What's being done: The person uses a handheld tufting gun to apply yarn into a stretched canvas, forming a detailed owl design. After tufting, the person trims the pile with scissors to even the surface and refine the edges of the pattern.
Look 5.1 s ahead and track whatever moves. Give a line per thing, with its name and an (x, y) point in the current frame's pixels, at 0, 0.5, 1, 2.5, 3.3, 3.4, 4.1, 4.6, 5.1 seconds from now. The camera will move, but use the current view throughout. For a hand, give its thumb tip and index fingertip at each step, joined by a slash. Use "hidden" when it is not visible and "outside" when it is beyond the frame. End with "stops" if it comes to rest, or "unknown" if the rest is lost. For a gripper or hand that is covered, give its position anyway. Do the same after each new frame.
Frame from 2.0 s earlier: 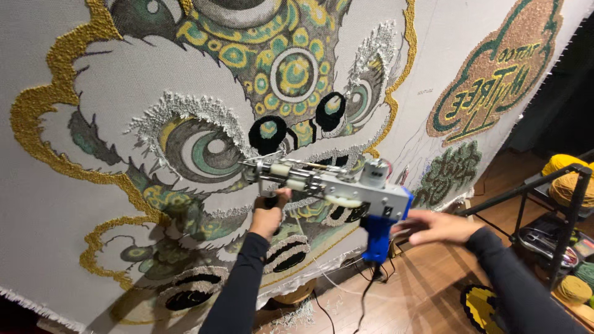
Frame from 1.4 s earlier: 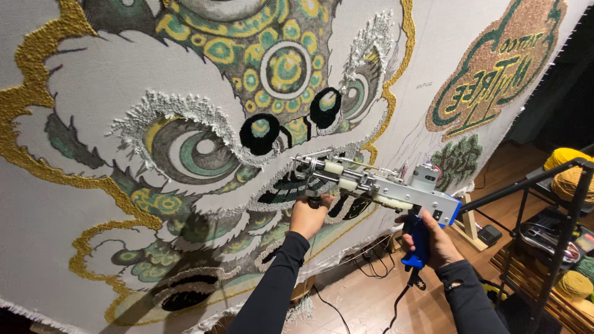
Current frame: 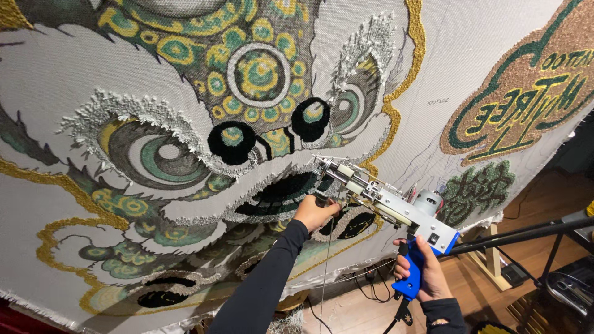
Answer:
blue and silver tufting gun: (394, 206) (389, 205) (393, 208) (364, 198) (350, 198) (350, 198) (352, 196) (357, 194) (363, 192)
left hand: (338, 206)/(334, 211) (335, 202)/(329, 208) (337, 203)/(331, 208) (318, 186)/(314, 190) (290, 169)/(280, 166) (290, 170)/(280, 166) (292, 168)/(283, 165) (296, 168)/(286, 164) (301, 166)/(291, 161)
right hand: (420, 238)/(395, 244) (412, 238)/(388, 243) (411, 239)/(389, 243) (362, 223)/(347, 227) (332, 222)/(324, 224) (333, 221)/(325, 224) (334, 221)/(327, 225) (339, 220)/(331, 223) (344, 218)/(336, 221)

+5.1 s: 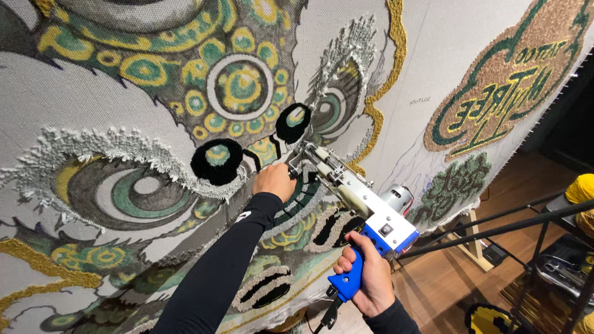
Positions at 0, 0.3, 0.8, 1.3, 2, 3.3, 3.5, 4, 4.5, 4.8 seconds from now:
blue and silver tufting gun: (368, 202) (370, 201) (373, 197) (373, 195) (374, 193) (367, 191) (369, 192) (414, 187) (456, 191) (443, 192)
left hand: (296, 180)/(284, 177) (298, 179)/(287, 176) (300, 178)/(290, 175) (301, 177)/(292, 174) (302, 172)/(293, 172) (309, 164)/(299, 174) (311, 163)/(302, 173) (358, 180)/(356, 178) (376, 183)/(381, 180) (368, 195)/(372, 195)
right hand: (356, 234)/(347, 238) (358, 233)/(350, 237) (361, 232)/(352, 235) (361, 231)/(354, 233) (364, 227)/(361, 232) (369, 234)/(370, 224) (370, 234)/(372, 222) (435, 234)/(433, 224) (476, 236)/(474, 244) (465, 239)/(465, 250)

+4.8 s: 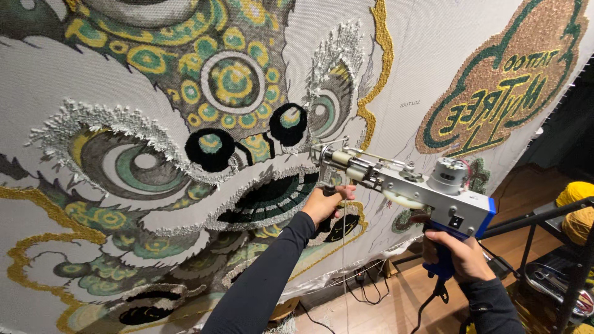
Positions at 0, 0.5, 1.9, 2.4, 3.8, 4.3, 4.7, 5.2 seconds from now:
blue and silver tufting gun: (416, 189) (389, 193) (340, 182) (336, 183) (333, 183) (334, 182) (330, 183) (328, 183)
left hand: (347, 189)/(353, 190) (331, 202)/(334, 205) (283, 185)/(276, 184) (280, 181)/(272, 176) (277, 181)/(270, 176) stops
right hand: (432, 234)/(432, 245) (408, 235)/(407, 242) (375, 209)/(373, 182) (366, 214)/(369, 195) (359, 213)/(360, 194) (361, 214)/(361, 196) (357, 216)/(355, 196) (356, 218)/(356, 202)

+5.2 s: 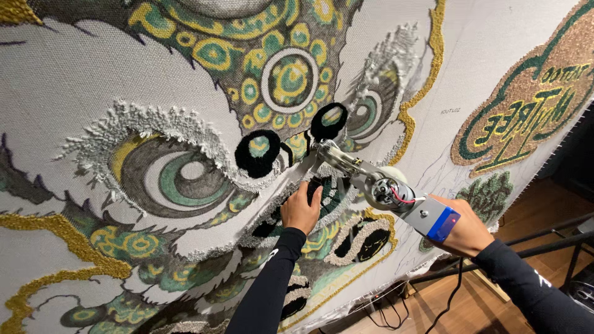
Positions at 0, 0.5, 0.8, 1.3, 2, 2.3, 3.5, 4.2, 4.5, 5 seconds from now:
blue and silver tufting gun: (383, 190) (384, 192) (384, 192) (383, 192) (386, 195) (388, 195) (394, 197) (468, 201) (489, 199) (499, 202)
left hand: (319, 189)/(307, 184) (319, 189)/(306, 183) (319, 188)/(306, 182) (318, 188)/(306, 182) (319, 187)/(307, 182) (320, 187)/(308, 182) (325, 186)/(314, 183) (396, 194)/(399, 200) (420, 199)/(416, 202) (436, 202)/(439, 196)
right hand: (423, 226)/(421, 209) (415, 237)/(413, 224) (413, 236)/(411, 222) (409, 235)/(405, 218) (402, 247)/(404, 240) (400, 247)/(399, 239) (402, 243)/(399, 238) (495, 251)/(486, 257) (543, 236)/(501, 244) (551, 233)/(507, 239)

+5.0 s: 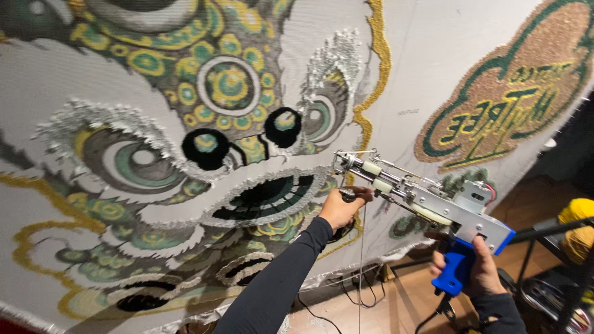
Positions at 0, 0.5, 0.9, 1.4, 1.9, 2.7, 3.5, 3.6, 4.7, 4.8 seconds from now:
blue and silver tufting gun: (429, 204) (440, 227) (464, 272) (503, 319) (493, 303) (482, 292) (469, 278) (469, 277) (479, 270) (479, 270)
left hand: (364, 199)/(371, 194) (392, 202)/(395, 198) (439, 238)/(442, 236) (490, 287)/(490, 282) (485, 279)/(482, 271) (478, 265)/(488, 260) (475, 260)/(477, 255) (476, 261)/(478, 255) (502, 291)/(510, 288) (503, 292)/(510, 288)
right hand: (476, 239)/(440, 241) (479, 245)/(483, 217) (475, 314)/(484, 296) outside (475, 322)/(479, 323) (456, 304)/(466, 310) (440, 290)/(450, 298) (441, 288)/(453, 297) (498, 318)/(494, 310) (500, 321)/(497, 313)

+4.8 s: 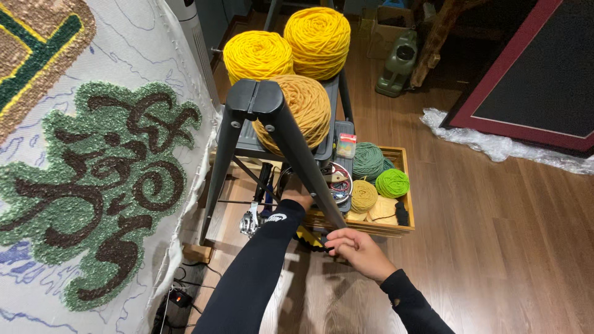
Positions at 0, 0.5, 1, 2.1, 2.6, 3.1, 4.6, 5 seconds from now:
small metal scissors: hidden (291, 188) (192, 258) hidden hidden hidden hidden hidden
left hand: (314, 189)/(314, 178) (292, 203)/(291, 197) (206, 282)/(209, 264) unknown
right hand: (338, 248)/(329, 240) (326, 246)/(317, 236) (208, 253)/(187, 227) outside unknown

